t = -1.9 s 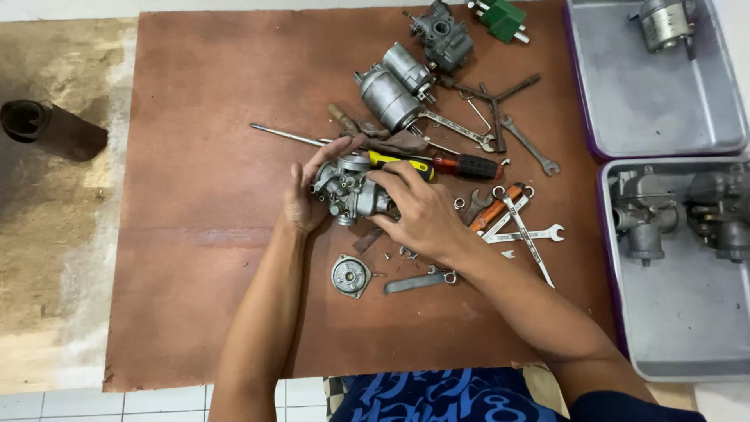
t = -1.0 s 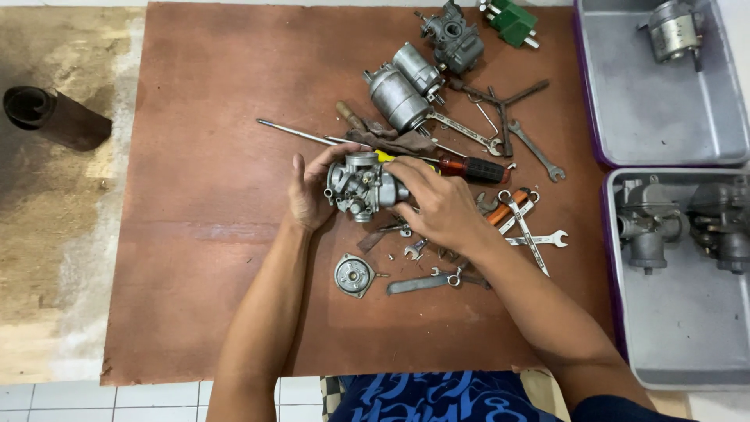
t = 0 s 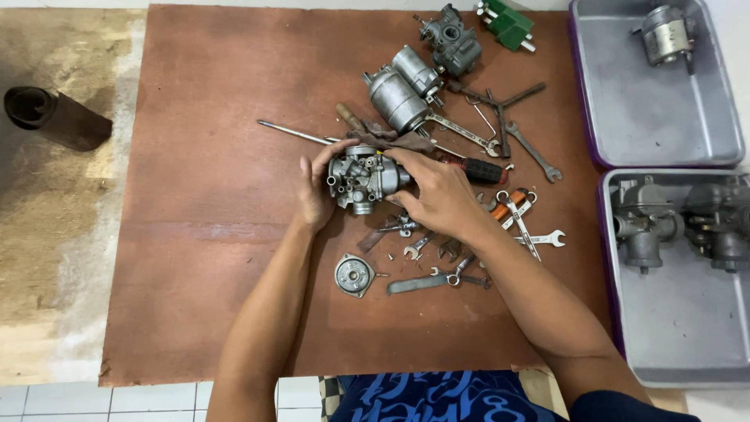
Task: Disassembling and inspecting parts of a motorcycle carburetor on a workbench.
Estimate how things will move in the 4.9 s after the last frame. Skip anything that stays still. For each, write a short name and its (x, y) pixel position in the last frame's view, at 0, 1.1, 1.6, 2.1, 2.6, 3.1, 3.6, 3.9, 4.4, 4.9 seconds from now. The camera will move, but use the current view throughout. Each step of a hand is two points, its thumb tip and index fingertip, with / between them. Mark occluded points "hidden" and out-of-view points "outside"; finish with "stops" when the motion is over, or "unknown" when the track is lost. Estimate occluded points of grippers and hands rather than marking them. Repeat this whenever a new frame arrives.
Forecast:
brown-handled screwdriver: (401, 225) (401, 225) (401, 225) (401, 225) (401, 225) (434, 214) (474, 161) (436, 181) (453, 134) (397, 131)
small translucent red screwdriver: hidden (420, 178) (428, 178) (428, 179) (427, 177) (431, 179) (437, 190) stops
left hand: (299, 161)/(360, 138) (347, 173)/(360, 140) (345, 165)/(358, 143) (338, 172)/(356, 146) (336, 175)/(353, 147) (330, 180)/(347, 148) (336, 175)/(352, 147) (334, 180)/(351, 149) (340, 173)/(354, 146) (339, 175)/(355, 148)
right hand: (392, 195)/(388, 152) (407, 198)/(398, 151) (429, 195)/(422, 163) (440, 194)/(442, 175) (438, 203)/(447, 191) (438, 231)/(431, 209) (471, 163)/(456, 151) (428, 193)/(429, 184) (438, 145)/(441, 115) (374, 151)/(390, 115)

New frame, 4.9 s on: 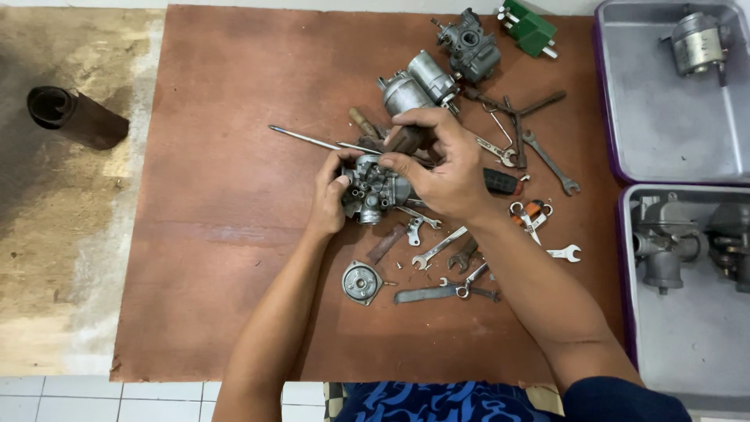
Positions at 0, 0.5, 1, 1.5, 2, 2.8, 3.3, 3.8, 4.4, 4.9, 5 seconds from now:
silver carburetor body: (374, 190) (372, 192) (369, 196) (353, 197) (360, 210) (363, 202) stops
brown-handled screwdriver: (401, 144) (391, 146) (388, 154) (362, 153) (344, 163) (352, 161) (356, 166) (358, 167) (368, 161) stops
left hand: (347, 178)/(364, 152) (348, 181)/(364, 153) (346, 181)/(364, 156) (348, 184)/(363, 158) (345, 190)/(355, 172) (344, 191)/(356, 152) (345, 187)/(358, 154) stops
right hand: (382, 156)/(399, 121) (371, 156)/(385, 123) (358, 156)/(372, 138) (340, 132)/(335, 143) (336, 129)/(335, 149) (339, 174)/(343, 142) (341, 171)/(341, 147) (346, 173)/(339, 143) (352, 164)/(351, 142) (362, 161)/(347, 141) (358, 160)/(347, 138)

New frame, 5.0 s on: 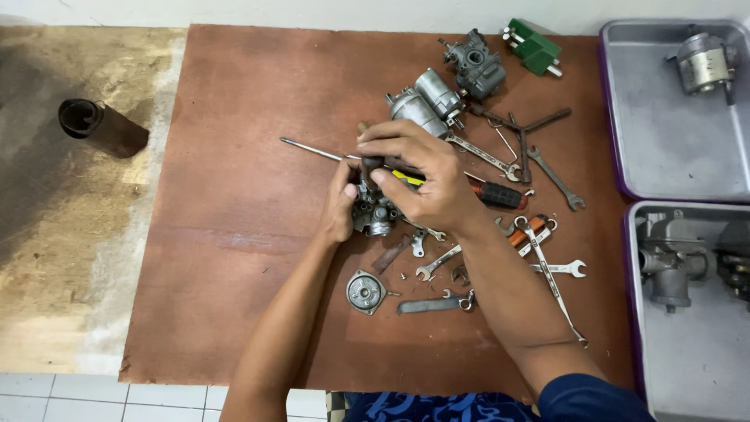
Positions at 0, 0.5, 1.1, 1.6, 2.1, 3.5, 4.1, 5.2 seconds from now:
left hand: (353, 190)/(371, 170) (369, 183)/(368, 170) (369, 189)/(372, 174) (369, 188)/(371, 172) (369, 186)/(368, 173) (370, 188)/(372, 171) (370, 189)/(373, 171) (367, 199)/(373, 172)
right hand: (368, 171)/(358, 149) (365, 177)/(366, 156) (370, 179)/(363, 159) (367, 180)/(362, 159) (363, 183)/(363, 152) (373, 175)/(364, 150) (372, 179)/(364, 149) (368, 195)/(360, 166)

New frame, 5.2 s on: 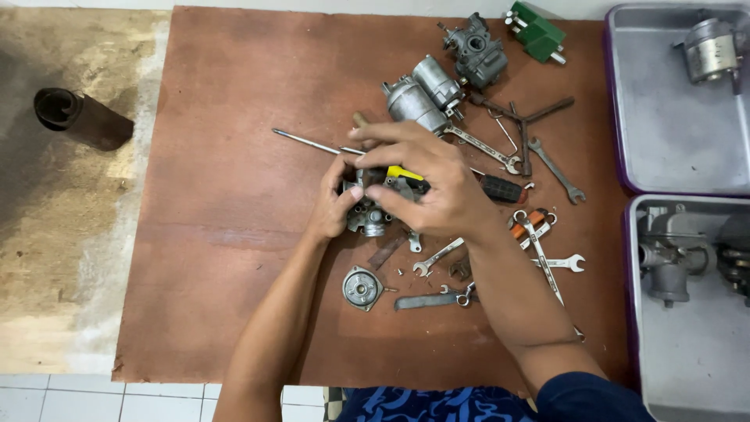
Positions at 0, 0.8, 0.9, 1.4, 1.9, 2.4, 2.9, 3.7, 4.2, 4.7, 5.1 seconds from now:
brown-handled screwdriver: (374, 176) (375, 172) (375, 173) hidden hidden hidden hidden (457, 165) (409, 147) (398, 151) (387, 159)
left hand: (362, 193)/(368, 164) (351, 181)/(367, 168) (351, 181)/(366, 168) (351, 180)/(367, 167) (352, 178)/(365, 164) (352, 176)/(365, 163) (355, 181)/(367, 164) (360, 187)/(366, 169) (359, 191)/(367, 173) (358, 192)/(366, 173) (352, 195)/(361, 176)
right hand: (364, 192)/(355, 162) (379, 174)/(361, 156) (384, 169)/(359, 155) (372, 202)/(370, 201) (369, 194)/(368, 192) (373, 259)/(370, 258) (370, 260)/(368, 262) (464, 149)/(440, 136) (412, 119)/(396, 120) (398, 128)/(383, 129) (384, 135)/(367, 139)

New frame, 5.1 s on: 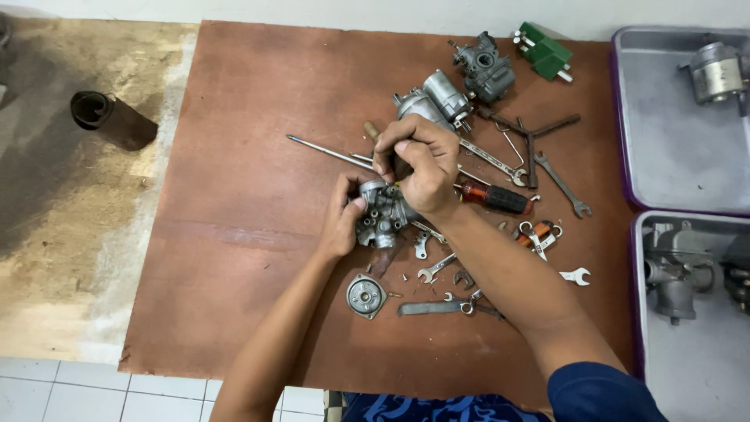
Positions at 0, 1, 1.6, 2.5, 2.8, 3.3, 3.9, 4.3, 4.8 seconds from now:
silver carburetor body: (382, 213) (378, 225) (384, 229) stops
brown-handled screwdriver: (400, 166) (391, 175) (383, 168) (387, 174) (380, 174) (386, 170) (388, 177) (388, 171) (392, 168)
left hand: (365, 201)/(373, 183) (359, 212)/(367, 194) stops
right hand: (398, 144)/(381, 147) (400, 148)/(380, 154) (373, 180)/(362, 149) (379, 185)/(371, 162) (381, 176)/(367, 153) (383, 181)/(370, 147) (379, 186)/(371, 164) (383, 178)/(375, 146) (383, 180)/(376, 143)

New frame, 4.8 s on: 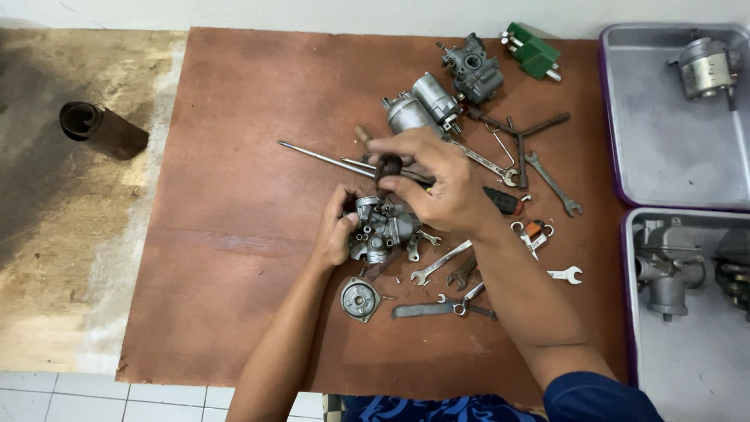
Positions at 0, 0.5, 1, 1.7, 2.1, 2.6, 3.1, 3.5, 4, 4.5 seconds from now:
brown-handled screwdriver: (388, 171) (390, 171) (391, 174) (400, 168) (394, 198) (389, 187) (420, 213) (413, 214) (405, 215) (397, 217)
small metal screw: hidden hidden hidden hidden (379, 210) (376, 203) (382, 236) (387, 261) (392, 291) (392, 291)
right hand: (379, 183)/(371, 147) (382, 177)/(374, 153) (375, 190)/(376, 166) (412, 166)/(384, 159) (387, 209)/(391, 203) (380, 205)/(386, 204) (410, 228)/(409, 217) (416, 287)/(422, 286) (407, 281)/(412, 279) (384, 218)/(380, 207)

